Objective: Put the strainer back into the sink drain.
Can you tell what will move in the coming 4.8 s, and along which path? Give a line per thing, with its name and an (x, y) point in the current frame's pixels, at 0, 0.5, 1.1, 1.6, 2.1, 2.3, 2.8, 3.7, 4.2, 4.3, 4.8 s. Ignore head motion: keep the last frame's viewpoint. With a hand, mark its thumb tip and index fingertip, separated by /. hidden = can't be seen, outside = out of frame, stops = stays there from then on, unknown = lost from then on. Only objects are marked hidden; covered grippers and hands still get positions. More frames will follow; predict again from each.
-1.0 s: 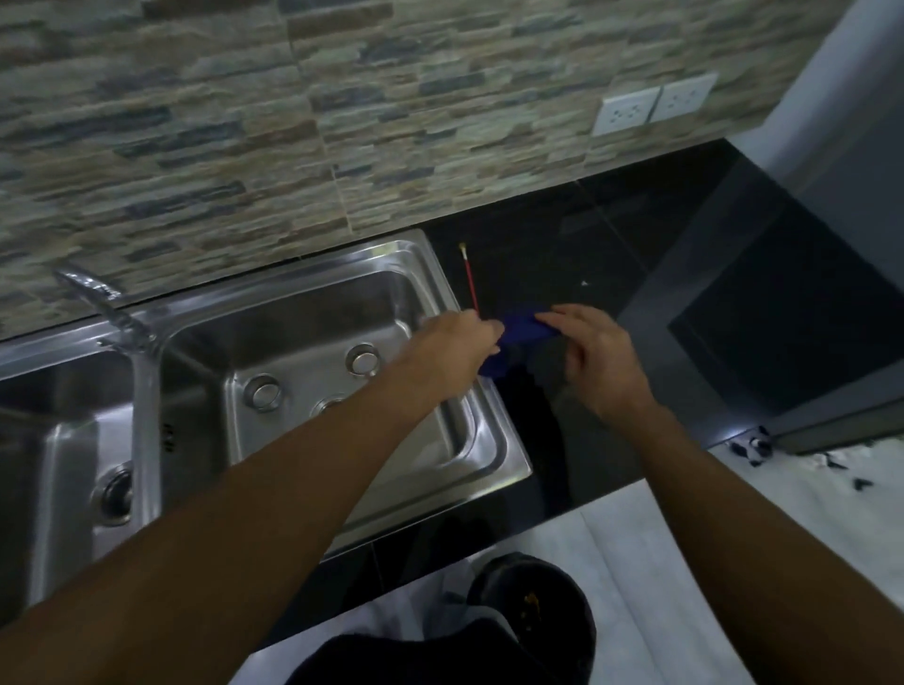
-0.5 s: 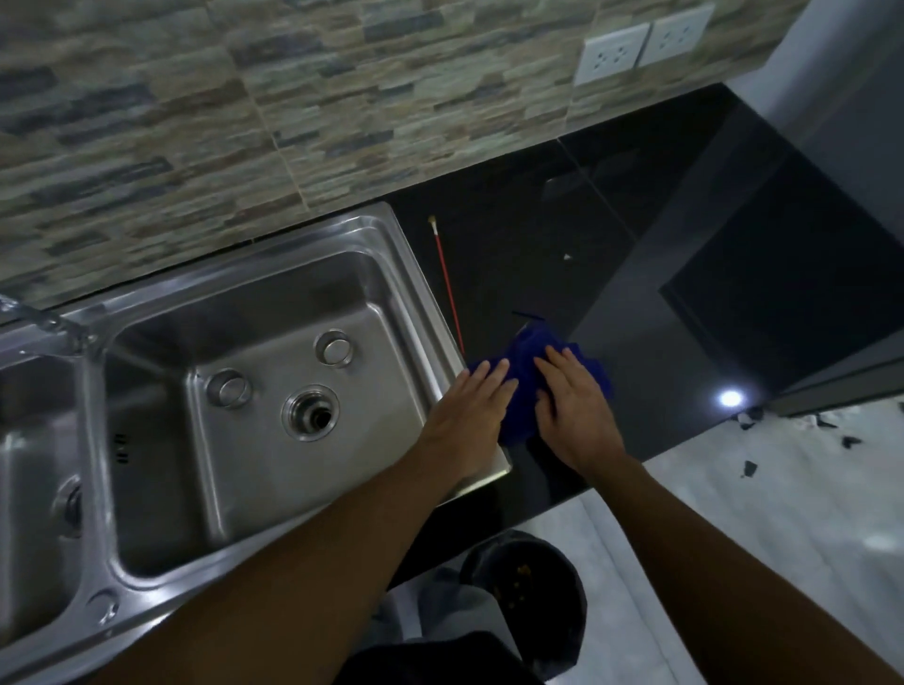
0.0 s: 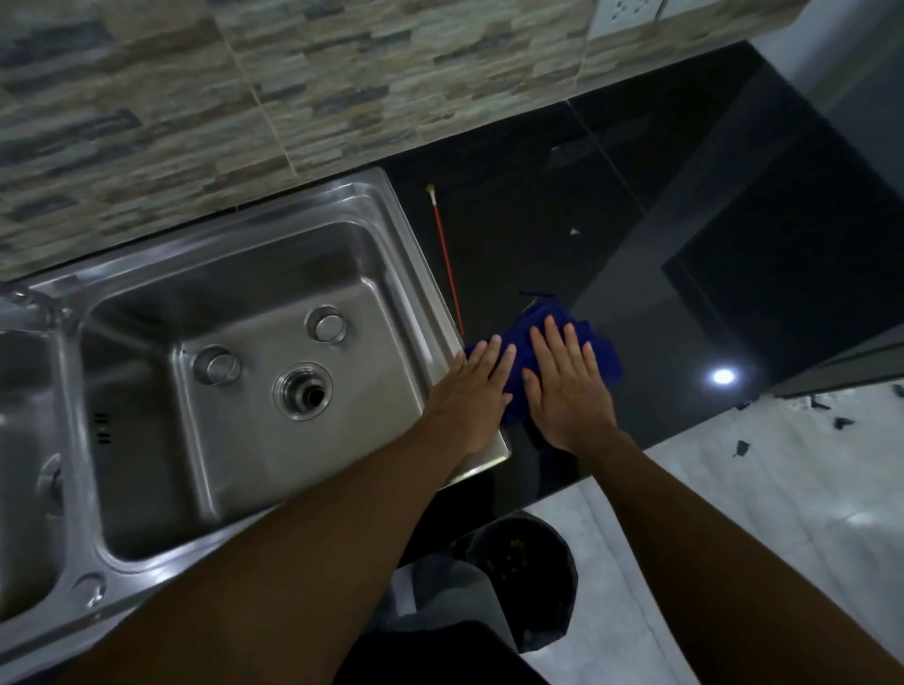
round metal sink strainer: (326, 325) (326, 325) (326, 325) (326, 325) (326, 325) (326, 325) (301, 371) (303, 393) (310, 388) stops
left hand: (507, 390)/(506, 342) (388, 424)/(399, 380) (175, 427)/(168, 390) (128, 426)/(117, 390) (116, 419)/(109, 387) (115, 418)/(111, 388) (115, 418)/(112, 388) (113, 419)/(113, 388) (117, 429)/(104, 388) (111, 427)/(95, 387) (98, 416)/(97, 387)
right hand: (530, 371)/(541, 331) (467, 408)/(463, 356) (272, 422)/(264, 373) (274, 390)/(271, 351) (301, 354)/(303, 309) (311, 346)/(315, 298) (289, 396)/(285, 345) (290, 415)/(288, 377) (244, 421)/(253, 392) (231, 417)/(241, 379) (196, 397)/(195, 348)

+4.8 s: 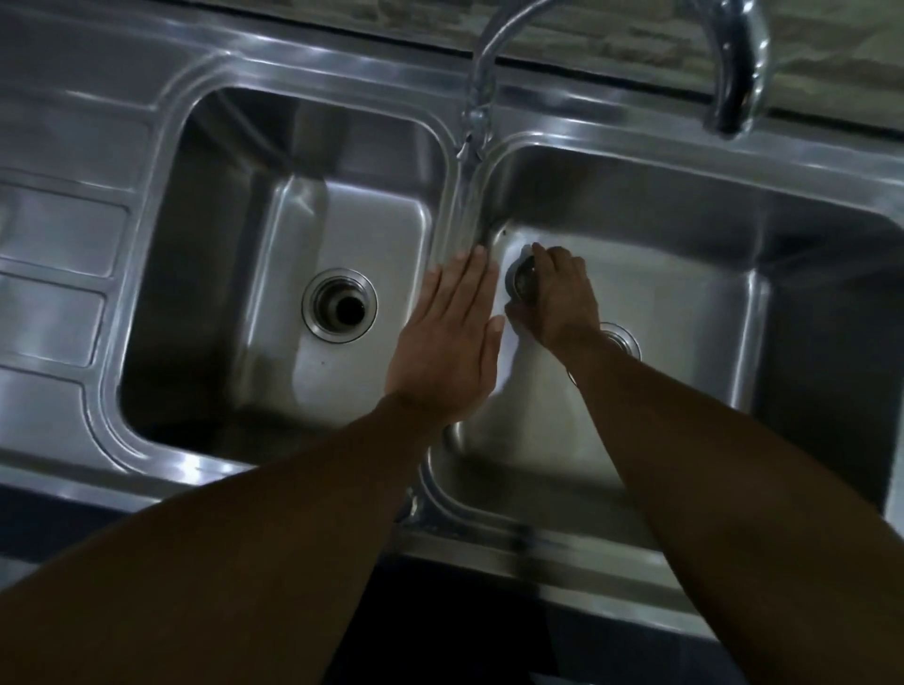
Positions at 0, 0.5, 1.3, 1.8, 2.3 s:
round metal sink strainer: (524, 278) (576, 371) (341, 300) (319, 298) (330, 306)
left hand: (495, 315)/(486, 263) (489, 316)/(492, 260) (168, 304)/(165, 249) (173, 293)/(162, 243) (176, 293)/(165, 243)
right hand: (513, 306)/(540, 246) (549, 399)/(590, 333) (312, 337)/(337, 255) (306, 326)/(316, 262) (324, 338)/(327, 276)

